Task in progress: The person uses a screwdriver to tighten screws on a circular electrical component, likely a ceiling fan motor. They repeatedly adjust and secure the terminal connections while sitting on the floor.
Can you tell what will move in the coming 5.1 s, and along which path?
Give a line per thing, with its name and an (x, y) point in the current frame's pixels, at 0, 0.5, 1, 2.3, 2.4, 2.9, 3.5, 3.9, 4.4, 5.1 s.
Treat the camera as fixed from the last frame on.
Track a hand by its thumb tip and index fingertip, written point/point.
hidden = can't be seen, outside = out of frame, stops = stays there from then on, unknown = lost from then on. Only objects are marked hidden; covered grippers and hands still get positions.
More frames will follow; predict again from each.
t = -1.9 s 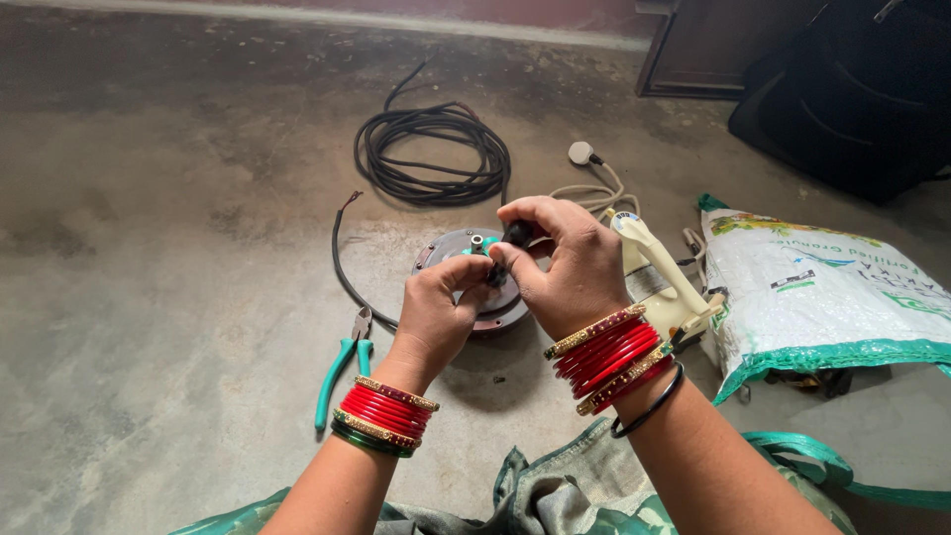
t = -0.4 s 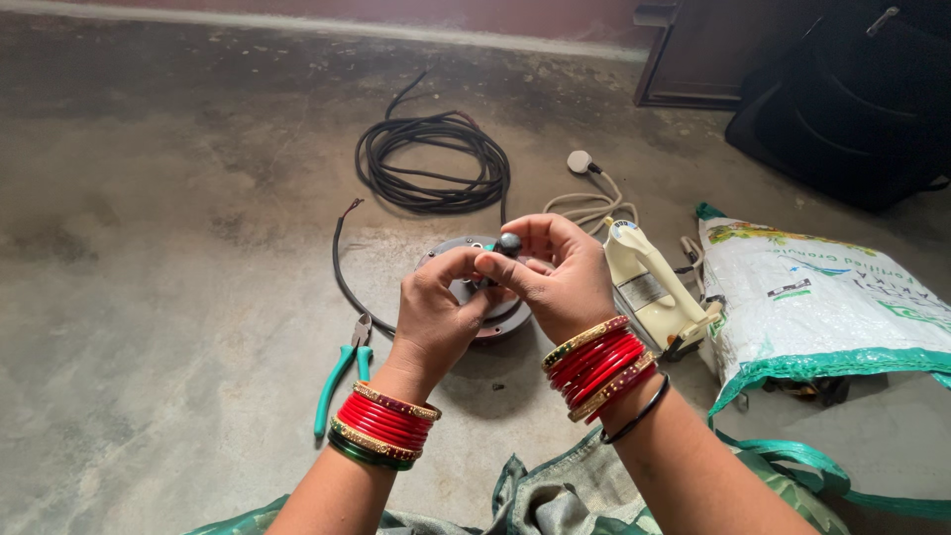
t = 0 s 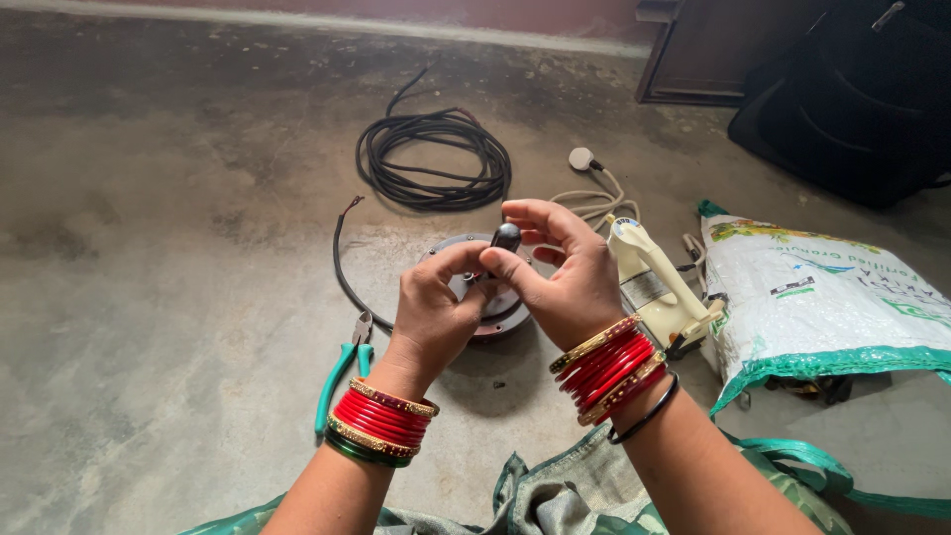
black-handled screwdriver: (498, 256) (486, 268) (468, 268) (455, 262) (455, 258) (477, 261) (482, 261) (486, 262) (487, 257) (489, 266)
left hand: (498, 280)/(499, 255) (481, 275)/(494, 246) (465, 276)/(471, 246) (457, 288)/(469, 273) (454, 289)/(467, 268) (474, 292)/(486, 266) (481, 286)/(476, 260) (478, 289)/(482, 261) (480, 288)/(488, 262) (471, 292)/(486, 261)
right hand: (492, 257)/(509, 212) (509, 258)/(484, 221) (465, 254)/(453, 221) (451, 261)/(443, 232) (460, 259)/(443, 225) (463, 258)/(469, 224) (474, 253)/(482, 222) (467, 263)/(483, 221) (478, 255)/(484, 220) (470, 266)/(473, 230)

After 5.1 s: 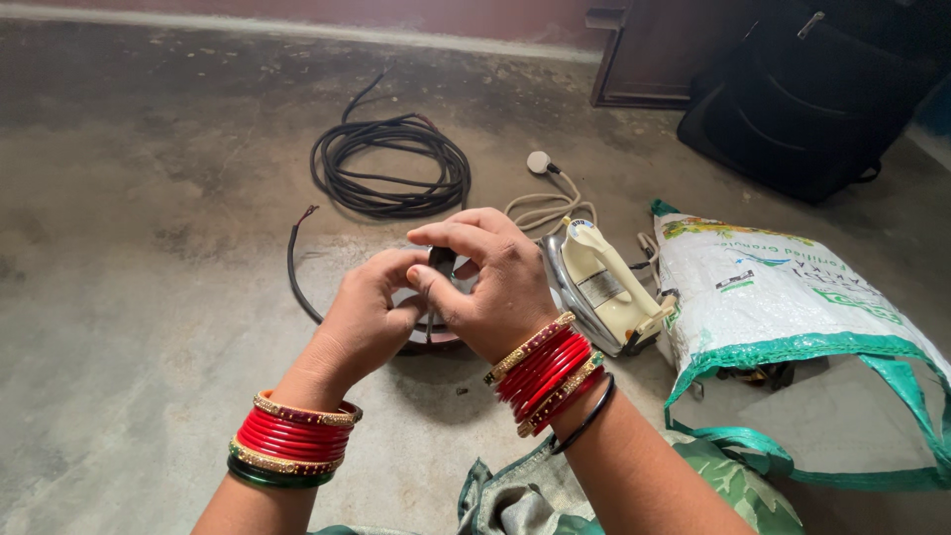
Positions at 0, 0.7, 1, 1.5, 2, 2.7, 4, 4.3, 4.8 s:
black-handled screwdriver: (438, 270) (433, 267) (433, 266) (431, 268) (437, 268) (434, 265) (407, 274) (431, 269) (452, 258)
left hand: (423, 297)/(437, 266) (432, 296)/(436, 273) (436, 298)/(446, 276) (429, 299)/(440, 273) (431, 301)/(440, 272) (433, 303)/(438, 278) (439, 295)/(425, 295) (432, 297)/(448, 266) (439, 300)/(446, 273)
right hand: (417, 272)/(418, 236) (416, 269)/(431, 232) (430, 264)/(430, 224) (433, 260)/(433, 223) (428, 263)/(433, 227) (429, 260)/(432, 227) (380, 294)/(407, 239) (437, 254)/(427, 223) (436, 254)/(438, 223)

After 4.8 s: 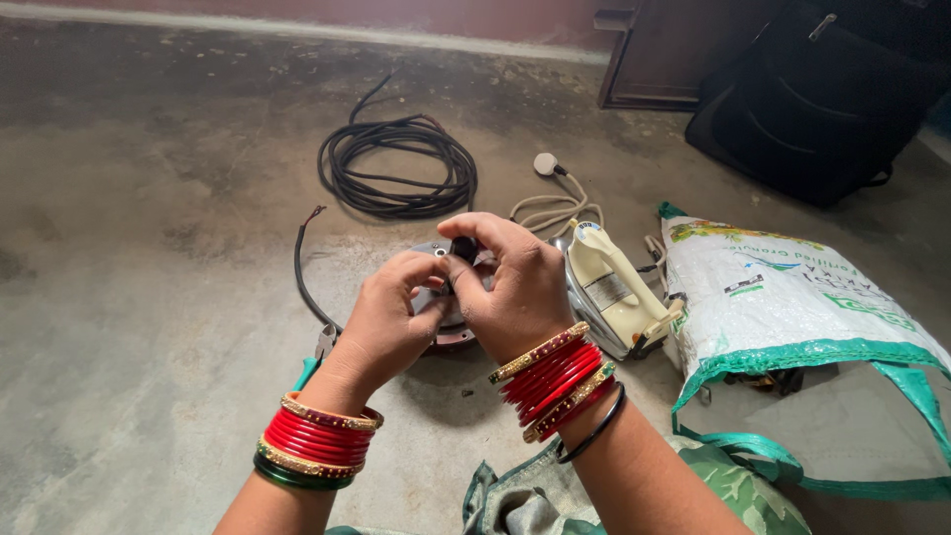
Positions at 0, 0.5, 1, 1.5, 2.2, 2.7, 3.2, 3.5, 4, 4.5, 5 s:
black-handled screwdriver: (461, 260) (452, 283) (398, 281) (394, 305) (406, 319) (418, 323) (410, 323) (423, 350) (418, 354) (417, 352) (359, 316)
small brown strip: hidden hidden (426, 316) (426, 316) (454, 321) (473, 325) (469, 327) (480, 359) (477, 381) stops
left hand: (446, 302)/(453, 275) (451, 311)/(447, 287) (411, 298)/(404, 279) (400, 321)/(400, 311) (424, 338)/(423, 327) (428, 338)/(422, 331) (425, 344)/(418, 339) (431, 383)/(418, 373) (443, 380)/(427, 374) (448, 369)/(427, 363) (397, 298)/(376, 308)
right hand: (445, 257)/(447, 225) (439, 256)/(452, 226) (454, 283)/(456, 264) (456, 309)/(436, 287) (451, 328)/(444, 312) (469, 331)/(470, 323) (476, 337)/(473, 328) (494, 362)/(491, 353) (489, 382)/(487, 367) (455, 379)/(456, 370) (495, 382)/(496, 373)

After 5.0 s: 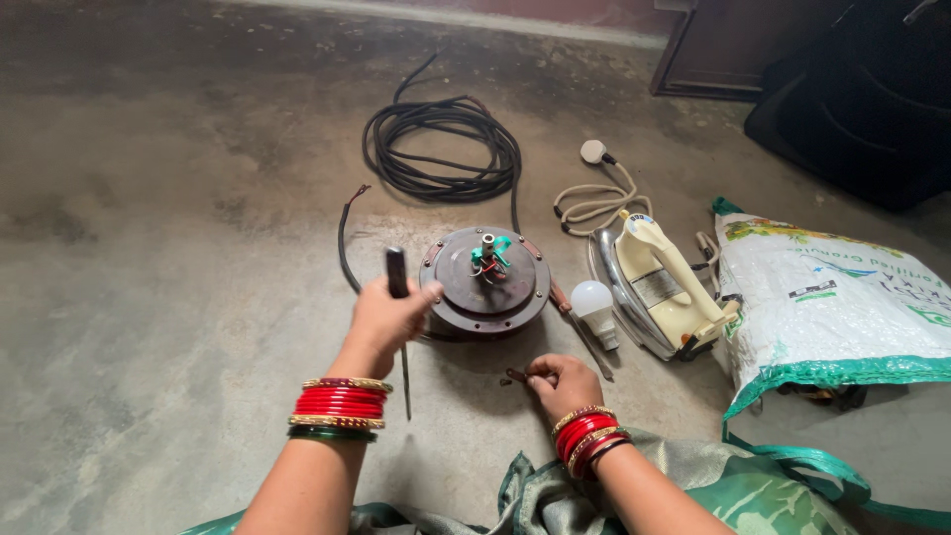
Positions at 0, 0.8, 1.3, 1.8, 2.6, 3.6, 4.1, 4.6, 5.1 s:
black-handled screwdriver: (400, 305) (389, 294) (409, 324) (413, 326) (418, 316) (406, 312) (405, 295) (408, 298) (427, 282)
left hand: (439, 288)/(417, 297) (401, 251)/(396, 266) (412, 285)/(415, 286) (426, 291)/(424, 296) (431, 285)/(436, 287) (423, 284)/(425, 294) (425, 293)/(425, 304) (429, 299)/(431, 310) (450, 274)/(453, 282)
right hand: (531, 380)/(533, 370) (530, 395)/(530, 373) (524, 298)/(553, 277) (524, 307)/(542, 267) (528, 296)/(533, 275) (531, 280)/(526, 268) (530, 282)/(531, 271) (527, 290)/(531, 272) (522, 296)/(540, 263)

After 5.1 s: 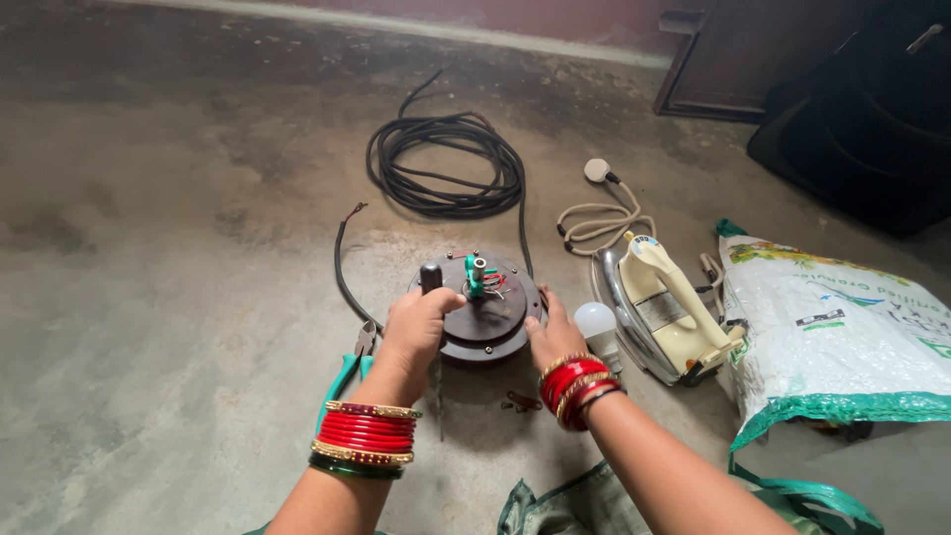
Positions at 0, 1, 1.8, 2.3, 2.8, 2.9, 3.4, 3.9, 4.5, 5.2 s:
black-handled screwdriver: (432, 300) (534, 276) (538, 278) (516, 275) (517, 276) (519, 276) (498, 290) (518, 278) (508, 294) (502, 299)
round gray ceiling fan motor: (477, 308) (508, 357) stops
left hand: (456, 293)/(459, 300) (484, 275)/(522, 274) (496, 279)/(525, 281) (508, 301)/(527, 280) (501, 306)/(511, 279) (501, 306)/(515, 278) (499, 313)/(502, 286) (513, 294)/(524, 266) (514, 306)/(530, 295) (502, 310)/(517, 307)
right hand: (528, 314)/(547, 280) (523, 284)/(543, 259) (513, 261)/(554, 231) (506, 264)/(518, 235) (515, 272)/(522, 248) (504, 266)/(541, 243) (494, 262)/(489, 243) (518, 198)/(524, 208) (520, 185)/(503, 233) (497, 206)/(519, 255)

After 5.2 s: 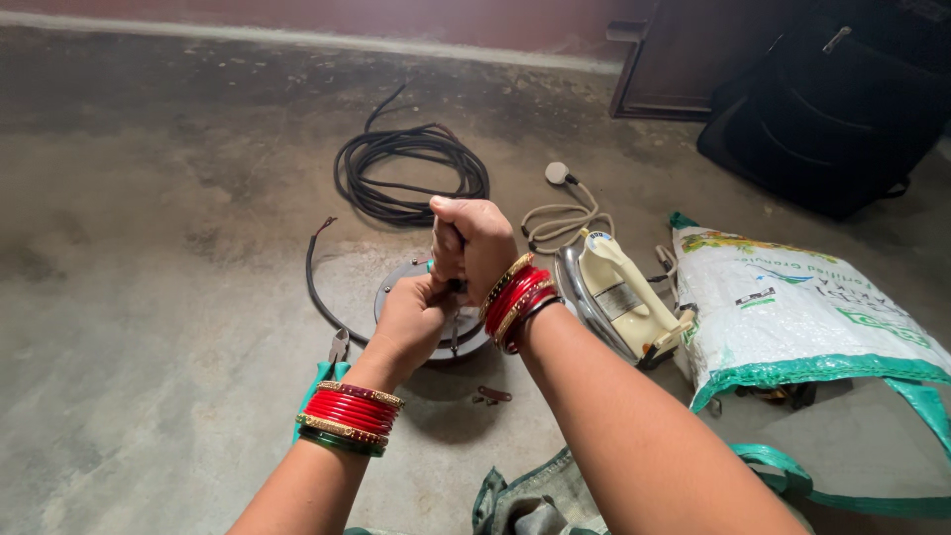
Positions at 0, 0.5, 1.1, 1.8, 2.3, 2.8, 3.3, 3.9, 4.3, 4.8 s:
black-handled screwdriver: (456, 285) (452, 296) (454, 260) (443, 263) (449, 262) (458, 260) (436, 259) (435, 255) (428, 233) (422, 228)
left hand: (460, 298)/(474, 295) (459, 294)/(475, 279) (452, 286)/(455, 292) (447, 289)/(454, 289) (454, 290)/(463, 287) (449, 285)/(456, 281) (441, 278)/(452, 282) (437, 279)/(448, 283) (433, 278)/(452, 271) (434, 268)/(451, 260)
right hand: (443, 200)/(466, 242) (454, 189)/(453, 239) (439, 267)/(439, 244) (419, 242)/(426, 171) (443, 244)/(425, 217) (444, 242)/(468, 211) (425, 240)/(428, 202) (421, 229)/(443, 204) (402, 234)/(438, 204) (396, 232)/(431, 203)

